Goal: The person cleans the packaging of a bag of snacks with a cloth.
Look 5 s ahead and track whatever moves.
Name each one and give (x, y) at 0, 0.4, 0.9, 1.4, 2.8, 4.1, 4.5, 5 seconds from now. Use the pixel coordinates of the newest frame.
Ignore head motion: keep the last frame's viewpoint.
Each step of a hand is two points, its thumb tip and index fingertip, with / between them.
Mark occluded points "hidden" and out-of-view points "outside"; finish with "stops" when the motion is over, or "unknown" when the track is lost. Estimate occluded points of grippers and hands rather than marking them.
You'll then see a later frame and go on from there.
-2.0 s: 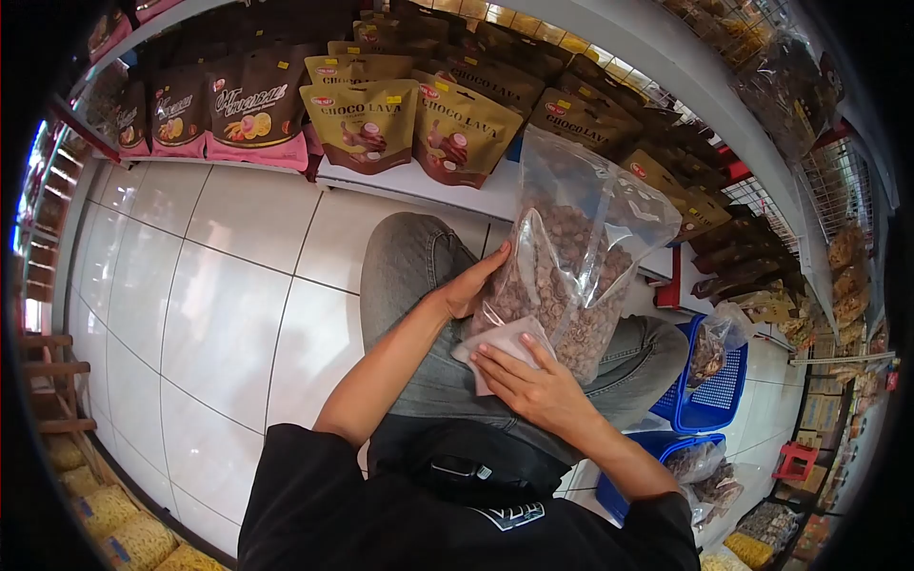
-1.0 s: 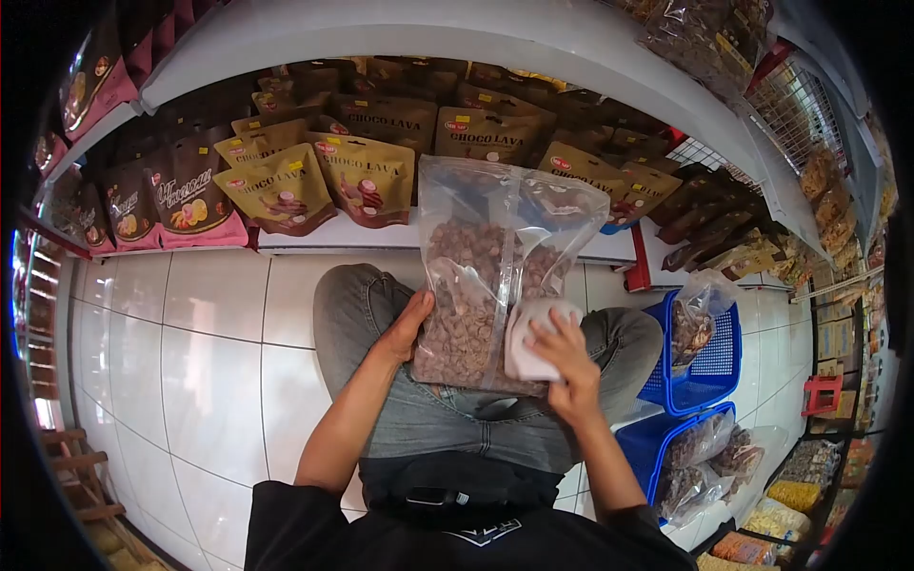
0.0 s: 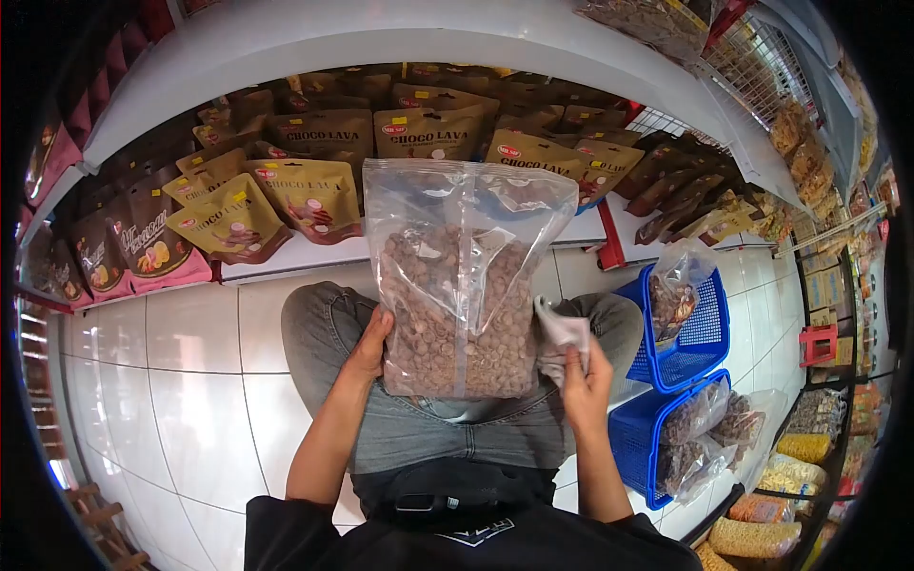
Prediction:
clear bag of Choco Chips cereal: (464, 278) (458, 271) (455, 270) (441, 266) (461, 272) (469, 272) (465, 282) (461, 283)
pale pink cloth: (561, 340) (493, 345) (392, 227) (403, 377) (474, 365) (476, 354) (577, 353) (530, 365)
left hand: (386, 313)/(410, 294) (389, 317)/(414, 294) (373, 296)/(418, 288) (349, 287)/(418, 279) (409, 332)/(412, 289) (412, 349)/(418, 297) (409, 341)/(412, 298) (406, 335)/(405, 295)
right hand: (568, 345)/(568, 322) (505, 374)/(485, 342) (435, 251)/(384, 218) (422, 407)/(392, 398) (486, 390)/(450, 374) (491, 382)/(448, 359) (589, 355)/(586, 330) (546, 400)/(532, 358)

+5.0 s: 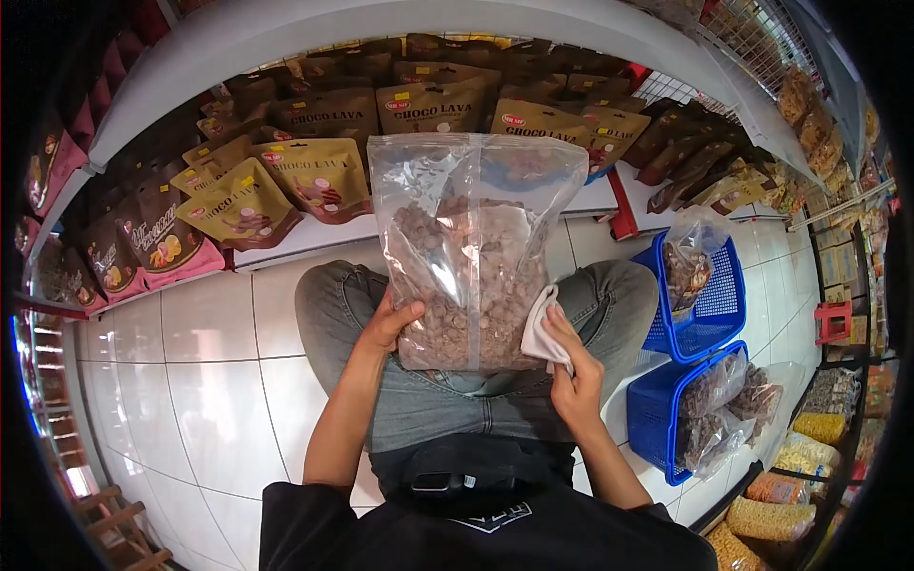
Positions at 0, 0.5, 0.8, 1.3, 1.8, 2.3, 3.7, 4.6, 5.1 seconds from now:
clear bag of Choco Chips cereal: (473, 253) (467, 252) (473, 249) (474, 252) (474, 245) (472, 249) (462, 247) (455, 290) (469, 282)
pale pink cloth: (544, 331) (510, 309) (499, 364) (540, 371) (480, 363) (548, 282) (568, 320) (513, 300) (540, 336)
left hand: (419, 307)/(417, 268) (418, 303)/(419, 265) (423, 301)/(424, 265) (421, 295)/(420, 262) (423, 299)/(424, 265) (424, 304)/(421, 266) (484, 383)/(431, 312) (391, 265)/(397, 223) (385, 238)/(415, 234)
right hand: (562, 367)/(546, 324) (533, 336)/(502, 312) (501, 396)/(476, 380) (542, 398)/(529, 386) (488, 391)/(460, 377) (560, 307)/(548, 272) (565, 343)/(563, 304) (503, 306)/(492, 285) (489, 423)/(527, 336)

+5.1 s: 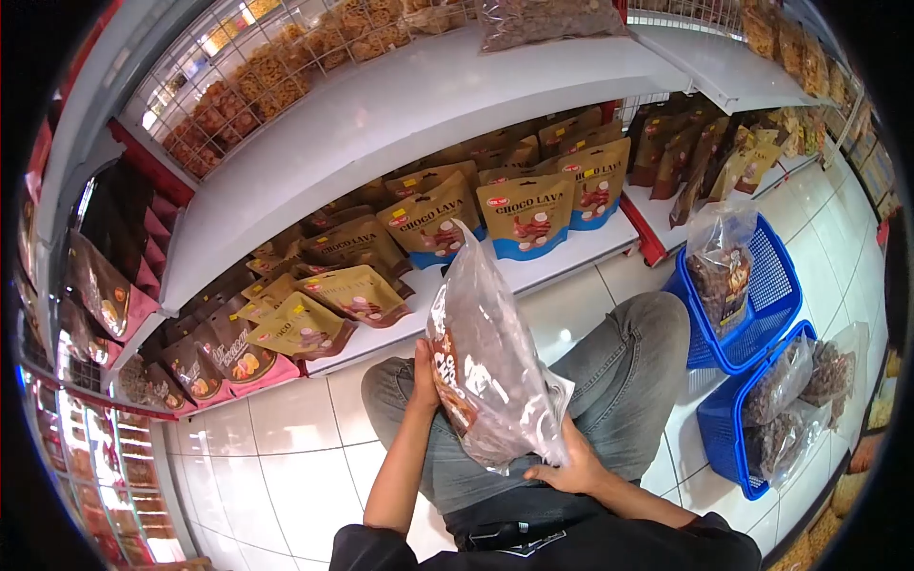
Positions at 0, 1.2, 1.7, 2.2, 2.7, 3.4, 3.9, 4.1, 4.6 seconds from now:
clear bag of Choco Chips cereal: (490, 360) (486, 329) (504, 294) (507, 293) (508, 289) (509, 291) (509, 291) (506, 286) (497, 299)
left hand: (414, 337)/(445, 325) outside/(454, 565) outside outside outside outside outside outside outside
right hand: (520, 478)/(549, 396) (535, 359)/(537, 307) (567, 330)/(562, 301) (563, 331)/(561, 302) (564, 328)/(560, 300) (564, 327)/(561, 300) (564, 326)/(563, 296) (562, 325)/(559, 297) (557, 334)/(551, 297)

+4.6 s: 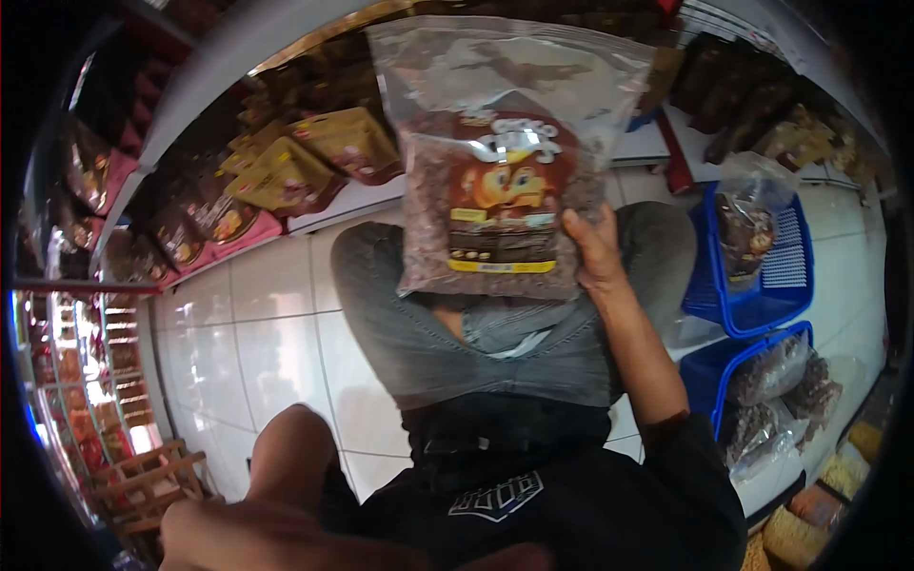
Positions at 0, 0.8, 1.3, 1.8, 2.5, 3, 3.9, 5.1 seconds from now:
clear bag of Choco Chips cereal: (503, 160) (479, 177) (487, 178) (485, 179) (488, 178) (487, 173) (491, 178) (497, 182)
pale pink cloth: hidden hidden (592, 151) (476, 296) (480, 311) (464, 226) (512, 255) (463, 258)
left hand: outside (407, 269)/(439, 212) (429, 253)/(442, 215) (430, 255)/(446, 214) (432, 254)/(445, 214) (431, 259)/(444, 216) stops
right hand: (565, 215)/(566, 175) (559, 210)/(555, 179) (576, 183)/(580, 143) (503, 309)/(471, 294) (495, 330)/(475, 317) (489, 252)/(434, 225) (527, 288)/(492, 256) (480, 282)/(429, 258)

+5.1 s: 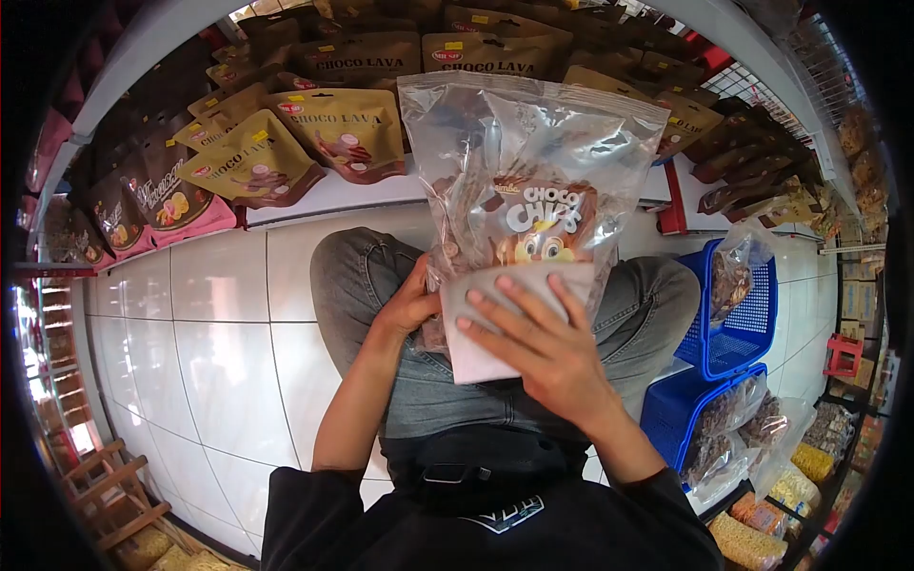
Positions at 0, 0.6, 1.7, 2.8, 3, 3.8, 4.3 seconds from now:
pale pink cloth: (511, 320) (588, 293) (598, 250) (637, 341) (651, 315) (601, 282) (552, 356)
right hand: (523, 345)/(474, 318) (601, 325)/(593, 277) (623, 309)/(632, 271) (670, 333)/(727, 307) (666, 311)/(739, 289) (603, 315)/(613, 268) (572, 378)/(549, 356)

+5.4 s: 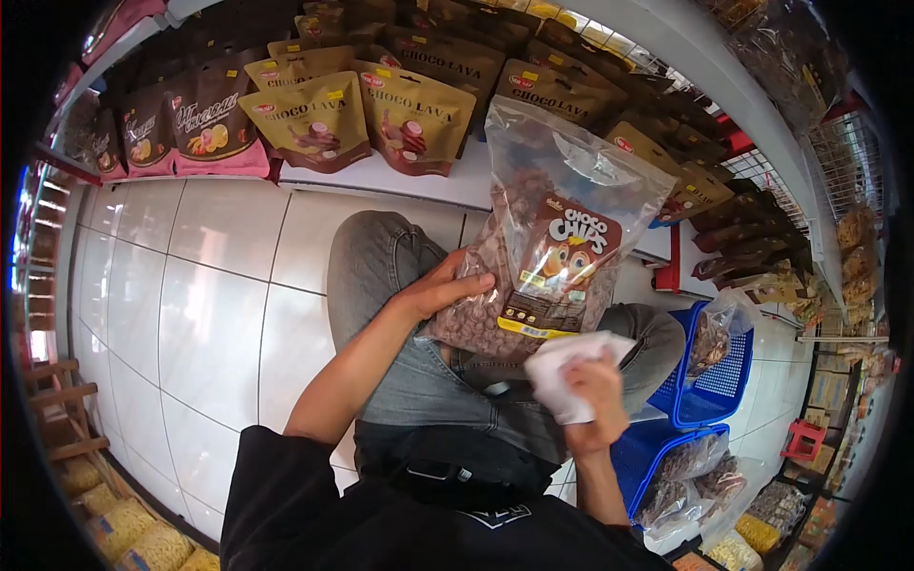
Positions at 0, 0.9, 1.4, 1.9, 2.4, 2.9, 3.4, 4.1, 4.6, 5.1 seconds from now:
clear bag of Choco Chips cereal: (554, 236) (556, 234) (553, 238) (550, 242) (541, 246) (554, 271) (575, 318) (593, 354) (585, 330) (576, 315)
pale pink cloth: (574, 371) (554, 378) (606, 285) (560, 366) (583, 422) (575, 424) stops
left hand: (491, 281)/(496, 248) (487, 265)/(502, 248) (484, 266)/(494, 246) (477, 265)/(480, 244) (460, 261)/(475, 239) (461, 316)/(486, 264) (449, 375)/(484, 260) (453, 296)/(476, 280) (492, 252)/(490, 278) (501, 262)/(495, 282)
right hand: (561, 398)/(564, 378) (547, 404)/(534, 388) (606, 314)/(612, 280) (557, 397)/(547, 370) (608, 416)/(616, 396) (611, 402)/(674, 335) (700, 338)/(696, 304) (703, 378)/(706, 323) (697, 314)/(694, 274) (654, 312)/(670, 286)

